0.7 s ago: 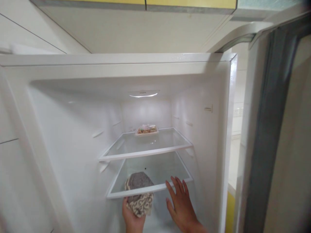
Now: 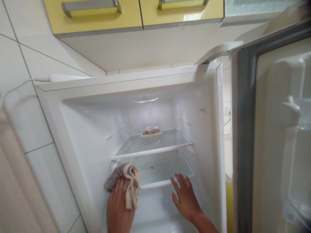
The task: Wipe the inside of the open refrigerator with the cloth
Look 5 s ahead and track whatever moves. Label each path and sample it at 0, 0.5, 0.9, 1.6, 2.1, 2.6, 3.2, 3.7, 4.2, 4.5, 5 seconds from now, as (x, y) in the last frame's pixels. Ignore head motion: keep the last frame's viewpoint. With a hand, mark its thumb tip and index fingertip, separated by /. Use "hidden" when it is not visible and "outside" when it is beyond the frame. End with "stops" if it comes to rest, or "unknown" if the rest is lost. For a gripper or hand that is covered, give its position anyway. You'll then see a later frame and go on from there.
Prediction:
grey patterned cloth: (124, 181) (141, 172) (167, 166) (140, 176) (160, 171) (180, 167) (155, 156) (143, 160) (176, 158) (179, 166) (146, 180)
left hand: (130, 199)/(129, 181) (151, 178)/(150, 167) (178, 174)/(178, 162) (128, 191)/(131, 181) (135, 194)/(136, 184) (134, 194)/(136, 184) (135, 191)/(136, 185) (134, 192)/(135, 186) (134, 193)/(135, 186) (133, 194)/(135, 185) (132, 201)/(133, 186)
right hand: (175, 194)/(170, 179) (173, 194)/(170, 179) (175, 171)/(174, 160) (127, 191)/(130, 176) (148, 176)/(152, 167) (169, 173)/(172, 164) (146, 162)/(149, 156) (134, 165)/(136, 159) (169, 162)/(171, 157) (169, 172)/(171, 166) (136, 194)/(138, 180)

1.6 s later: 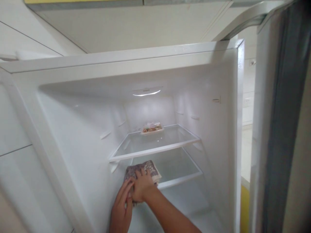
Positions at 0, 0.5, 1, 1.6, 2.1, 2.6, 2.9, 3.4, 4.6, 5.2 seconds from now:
grey patterned cloth: (142, 177) (164, 170) (185, 165) (157, 154) (144, 159) (179, 155) (184, 164) (150, 182) (179, 155) (140, 182)
left hand: (129, 195)/(132, 183) (137, 198)/(138, 186) (136, 198)/(138, 186) (137, 194)/(138, 188) (136, 195)/(137, 189) (136, 196)/(137, 188) (136, 197)/(137, 188) (134, 206)/(135, 189) (136, 207)/(132, 193) (136, 210)/(127, 197)
right hand: (129, 195)/(131, 177) (152, 176)/(155, 166) (174, 172)/(176, 162) (147, 162)/(150, 155) (134, 166)/(137, 159) (173, 160)/(173, 155) (174, 171)/(175, 164) (139, 198)/(141, 182) (170, 158)/(171, 153) (130, 204)/(129, 186)

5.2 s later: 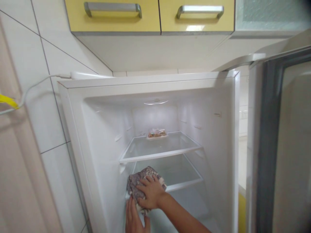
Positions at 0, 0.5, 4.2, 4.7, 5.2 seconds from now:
grey patterned cloth: (145, 184) (189, 180) hidden hidden (126, 170)
left hand: (140, 212)/(133, 198) (143, 219)/(147, 193) unknown
right hand: (137, 204)/(135, 188) (182, 185)/(179, 175) (185, 193)/(177, 183) stops

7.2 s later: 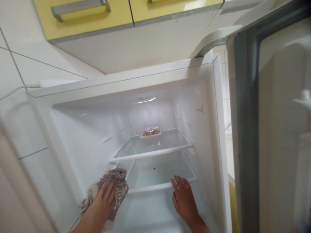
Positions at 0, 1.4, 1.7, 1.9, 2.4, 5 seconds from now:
grey patterned cloth: (107, 192) (140, 155) (139, 146) (144, 143) (171, 139) (182, 150)
left hand: (114, 206)/(120, 200) (137, 149)/(144, 145) (146, 140)/(144, 139) (153, 144)/(151, 142) (175, 144)/(177, 140) (188, 151)/(189, 146)

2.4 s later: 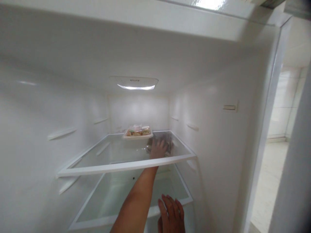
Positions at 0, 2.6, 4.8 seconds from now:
grey patterned cloth: (160, 144) (175, 159) (182, 162)
left hand: (165, 150)/(167, 146) (183, 162)/(183, 155) (104, 226)/(105, 209)
right hand: (165, 215)/(158, 202) (162, 220)/(157, 203) (172, 163)/(168, 155)

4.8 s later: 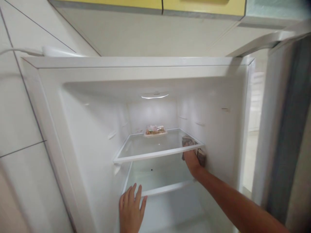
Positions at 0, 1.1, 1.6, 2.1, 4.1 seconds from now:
grey patterned cloth: (193, 151) (184, 141) (190, 150) (199, 164) (137, 154)
right hand: (185, 152)/(180, 146) (180, 144)/(175, 138) unknown

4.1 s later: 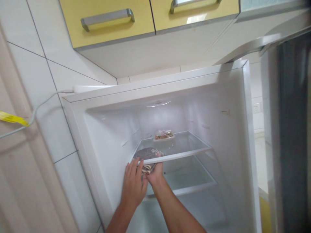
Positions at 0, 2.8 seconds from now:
grey patterned cloth: (148, 159) (178, 143)
left hand: (141, 176)/(143, 161) (144, 168)/(143, 161)
right hand: (155, 148)/(148, 148) (183, 137)/(177, 135)

